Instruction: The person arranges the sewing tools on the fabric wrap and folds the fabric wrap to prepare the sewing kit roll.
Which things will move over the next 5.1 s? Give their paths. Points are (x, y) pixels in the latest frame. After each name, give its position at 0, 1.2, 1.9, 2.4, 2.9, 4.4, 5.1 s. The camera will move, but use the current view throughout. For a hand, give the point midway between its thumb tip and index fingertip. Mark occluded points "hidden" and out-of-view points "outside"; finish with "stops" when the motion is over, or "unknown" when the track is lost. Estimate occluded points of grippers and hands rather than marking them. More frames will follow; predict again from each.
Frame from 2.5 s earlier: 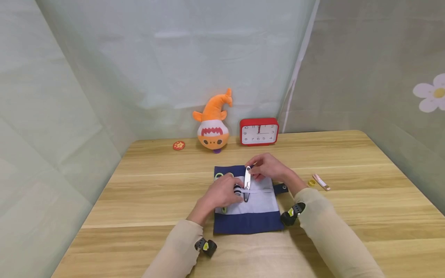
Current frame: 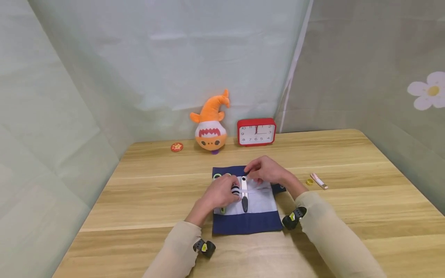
small pink and white needle case: (318, 181) (318, 180) (318, 180) (318, 179) (310, 165) (258, 180) (256, 182)
left hand: (232, 194) (244, 193) stops
right hand: (240, 174) (310, 173) (317, 186) (317, 186) (307, 171) (253, 173) (249, 175)

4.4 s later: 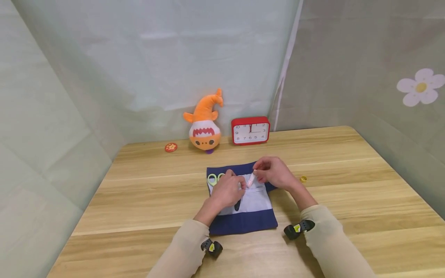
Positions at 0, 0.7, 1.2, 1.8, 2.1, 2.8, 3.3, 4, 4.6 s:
small pink and white needle case: (252, 178) (250, 180) (247, 181) (247, 183) (247, 185) (247, 190) (247, 192) stops
right hand: (247, 172) (244, 174) (240, 175) (238, 177) (237, 177) (239, 181) (239, 183) (239, 183) (272, 163)

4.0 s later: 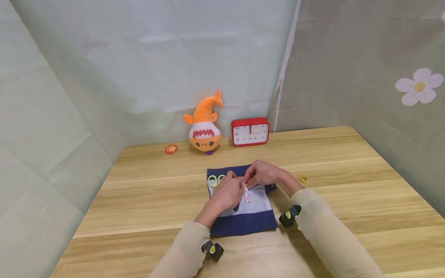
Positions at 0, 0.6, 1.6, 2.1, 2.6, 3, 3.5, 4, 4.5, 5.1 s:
gold ring thimble: (304, 179) (304, 179) (303, 179) (303, 179) (287, 168) (262, 174) (263, 182) (262, 184) stops
left hand: (237, 192) (236, 187) (244, 189) (251, 193) stops
right hand: (239, 184) (271, 164) (297, 180) (296, 180) (280, 171) (257, 176) (256, 183) stops

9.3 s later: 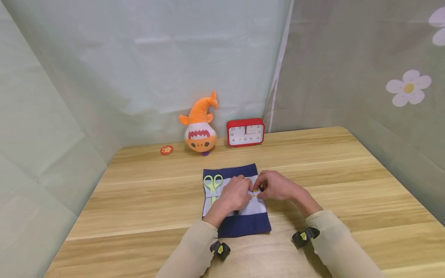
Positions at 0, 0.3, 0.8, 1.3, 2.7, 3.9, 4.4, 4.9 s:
gold ring thimble: (255, 193) (255, 193) (255, 193) (255, 194) (256, 193) (255, 189) (253, 184) (248, 178)
light green scissors: (213, 192) (213, 192) (213, 192) (213, 192) (213, 192) (214, 196) (215, 203) (219, 207)
left hand: (243, 195) (243, 195) (243, 195) (244, 195) (202, 169) (196, 178) (191, 188) (188, 197)
right hand: (250, 195) (249, 195) (249, 195) (249, 195) (257, 210) (262, 221) (272, 210) (274, 197)

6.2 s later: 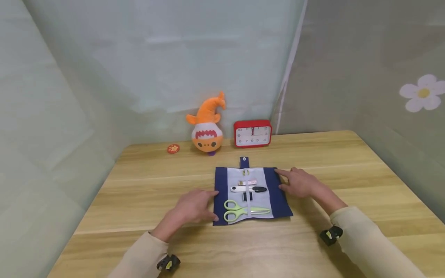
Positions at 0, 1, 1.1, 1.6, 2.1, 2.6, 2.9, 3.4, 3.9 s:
light green scissors: (243, 211) (244, 211) (244, 211) (244, 211) (245, 210) (245, 209) (243, 205) (240, 204) (237, 195)
left hand: (210, 206) (211, 207) (211, 208) (215, 207) (217, 216) (214, 216) (211, 212) (218, 207) (216, 200)
right hand: (270, 179) (271, 179) (271, 179) (270, 181) (275, 213) (278, 208) (277, 203) (276, 200) (278, 195)

